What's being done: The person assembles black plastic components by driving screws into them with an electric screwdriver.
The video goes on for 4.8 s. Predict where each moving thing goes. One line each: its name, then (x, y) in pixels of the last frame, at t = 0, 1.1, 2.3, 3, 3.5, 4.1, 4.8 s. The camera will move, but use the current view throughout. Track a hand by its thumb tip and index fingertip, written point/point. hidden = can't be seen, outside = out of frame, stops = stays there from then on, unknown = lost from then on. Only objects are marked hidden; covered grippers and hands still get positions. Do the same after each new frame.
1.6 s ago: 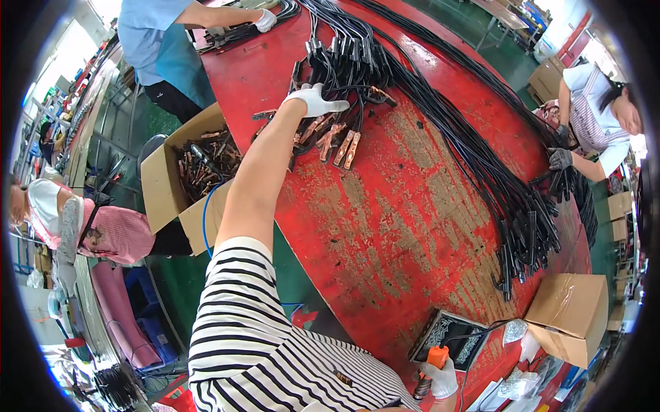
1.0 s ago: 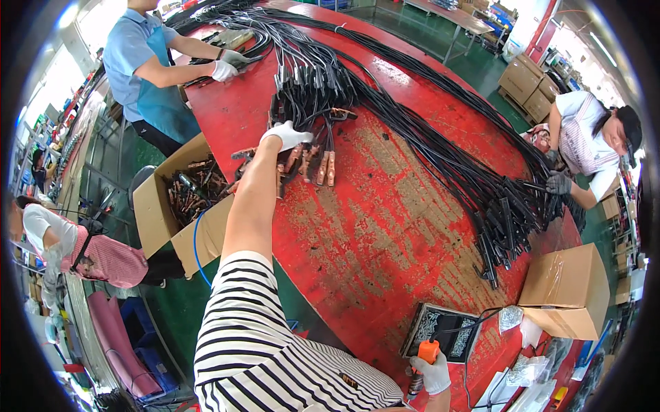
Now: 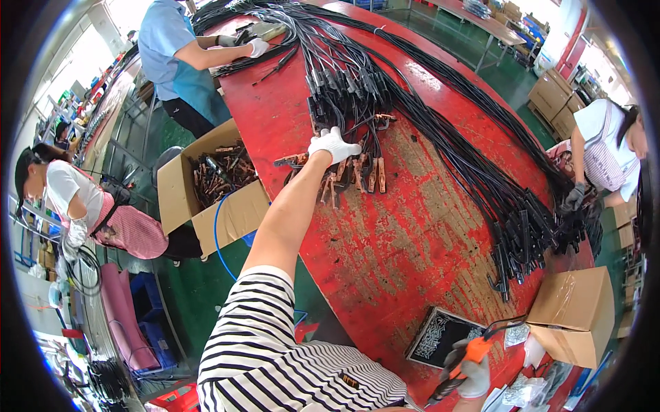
orange and black electric screwdriver: (462, 368) (390, 197) (449, 332) (447, 341) (451, 387) (471, 401) (457, 305)
bundle of black cables with copper clamps: (344, 108) (344, 108) (410, 219) (418, 228) (423, 223) (418, 212) (412, 205)
black tray of screws: (445, 339) (445, 339) (445, 339) (445, 339) (457, 346) (482, 386) (482, 386)
left hand: (356, 151)/(332, 131) (357, 149)/(332, 130) (427, 282)/(412, 255) (411, 290)/(407, 256) (414, 360)/(411, 339) (390, 282)/(371, 262) (419, 291)/(397, 241)
right hand: (466, 364)/(460, 345) (389, 166)/(386, 171) (446, 315)/(443, 307) (439, 329)/(441, 313) (452, 374)/(456, 366) (480, 391)/(481, 378) (453, 290)/(449, 284)

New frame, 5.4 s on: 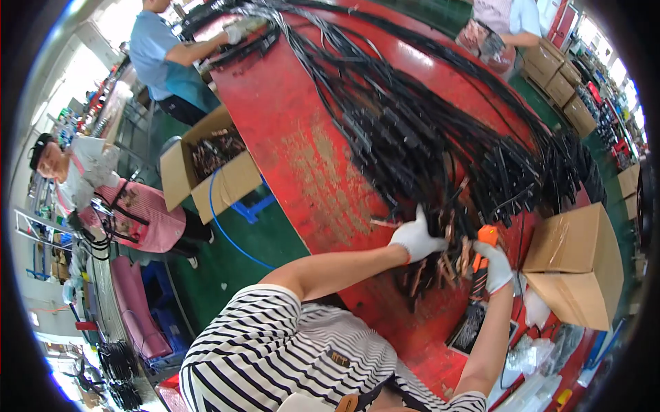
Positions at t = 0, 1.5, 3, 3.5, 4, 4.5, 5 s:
orange and black electric screwdriver: (482, 257) (394, 300) (421, 305) (390, 315) (388, 312) (389, 319) (395, 325)
bundle of black cables with copper clamps: (407, 165) (400, 167) (428, 253) stops
black plastic clamp handle with cable: hidden (385, 205) hidden (359, 241) (361, 261) (364, 270) (374, 280)
left hand: (443, 242)/(410, 202) (393, 176)/(394, 186) (376, 170)/(382, 173) (359, 228)/(366, 238) (360, 252)/(368, 263) (369, 269)/(369, 280) (384, 272)/(379, 284)
right hand: (477, 245)/(475, 241) (402, 287)/(392, 263) (438, 297)/(413, 284) (391, 311)/(382, 295) (382, 307)/(379, 288) (376, 318)/(375, 301) (371, 326)/(382, 311)

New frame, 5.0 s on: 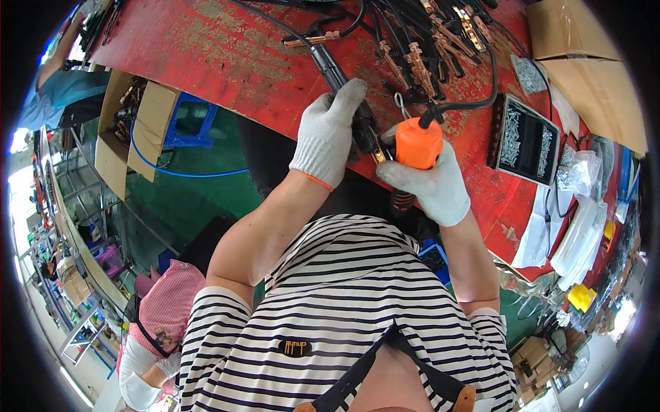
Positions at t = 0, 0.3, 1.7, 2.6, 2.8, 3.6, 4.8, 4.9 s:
orange and black electric screwdriver: (415, 157) (398, 161) (371, 132) (344, 60) (333, 61) (376, 37) (503, 177) (504, 176)
black plastic clamp handle with cable: (349, 101) (338, 102) (317, 103) (303, 85) (294, 75) (324, 52) (350, 50) (353, 51)
left hand: (357, 83)/(360, 108) (346, 88)/(350, 111) (291, 107)/(329, 124) (317, 128)/(304, 112) (312, 127)/(289, 105) (336, 131)/(341, 124) (347, 114)/(351, 111) (349, 114)/(353, 113)
right hand: (379, 172)/(385, 144) (360, 180)/(370, 150) (344, 122)/(346, 103) (300, 57)/(300, 39) (291, 54)/(295, 33) (336, 16)/(343, 5) (489, 159)/(495, 156) (487, 159)/(492, 156)

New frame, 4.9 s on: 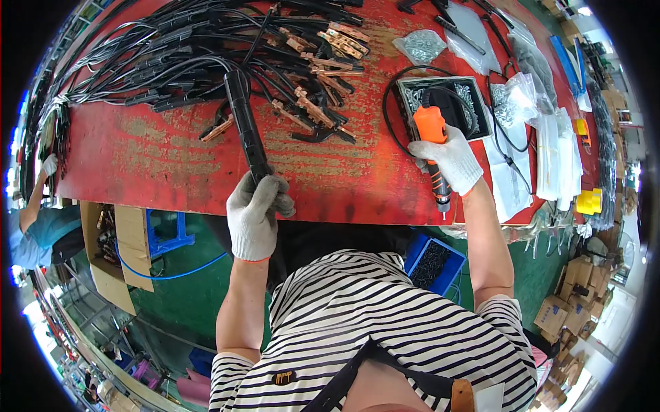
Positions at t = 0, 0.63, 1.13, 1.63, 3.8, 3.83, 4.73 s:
orange and black electric screwdriver: (435, 152) (455, 144) (526, 132) (628, 134) (449, 117) stops
black plastic clamp handle with cable: (247, 126) (248, 134) (247, 126) (247, 122) (257, 132) stops
right hand: (410, 148)/(416, 142) (500, 107)/(466, 85) (572, 23)/outside unknown

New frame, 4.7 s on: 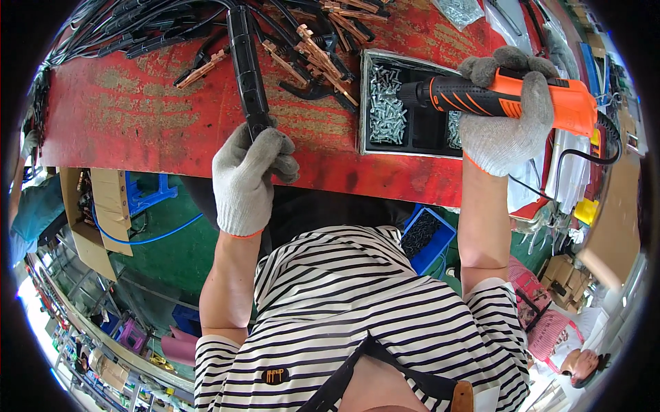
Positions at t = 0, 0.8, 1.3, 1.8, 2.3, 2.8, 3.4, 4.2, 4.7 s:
orange and black electric screwdriver: (499, 99) (416, 47) (337, 35) (327, 38) (225, 63) (239, 52) (586, 135) (546, 138) (547, 137)
black plastic clamp handle with cable: (249, 74) (255, 79) (254, 79) (253, 80) (257, 83) (260, 81) (241, 72) (248, 71) (248, 71)
small silver screw: hidden (258, 100) (218, 116) (215, 117) (171, 130) (180, 122) (245, 104) hidden hidden
left hand: (268, 131)/(276, 132) (278, 139)/(283, 138) (279, 141)/(283, 142) (280, 141)/(284, 144) (282, 142)/(285, 146) (281, 139)/(284, 135) (265, 136)/(270, 132) (264, 131)/(269, 127) (265, 131)/(271, 127)

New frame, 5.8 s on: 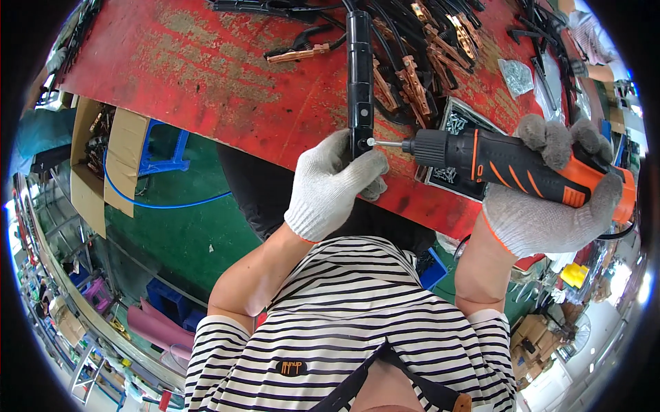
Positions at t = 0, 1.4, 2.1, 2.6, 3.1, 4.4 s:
orange and black electric screwdriver: (521, 167) (507, 161) (497, 156) (496, 132) (481, 157) (544, 165)
black plastic clamp handle with cable: (360, 84) (360, 87) (361, 90) (360, 94) (360, 96) (353, 125)
small silver screw: (371, 142) (367, 139) (356, 143) (360, 142) (347, 144) hidden
left hand: (378, 154)/(375, 152) (364, 145)/(374, 150) (377, 154)/(375, 155) (377, 156)/(372, 155) (374, 157)/(371, 153) (402, 202)/(392, 190)
right hand: (616, 194)/(590, 136) (597, 186)/(577, 130) (591, 183)/(571, 118) (578, 107)/(536, 72) (552, 142)/(547, 91) (596, 186)/(592, 139)

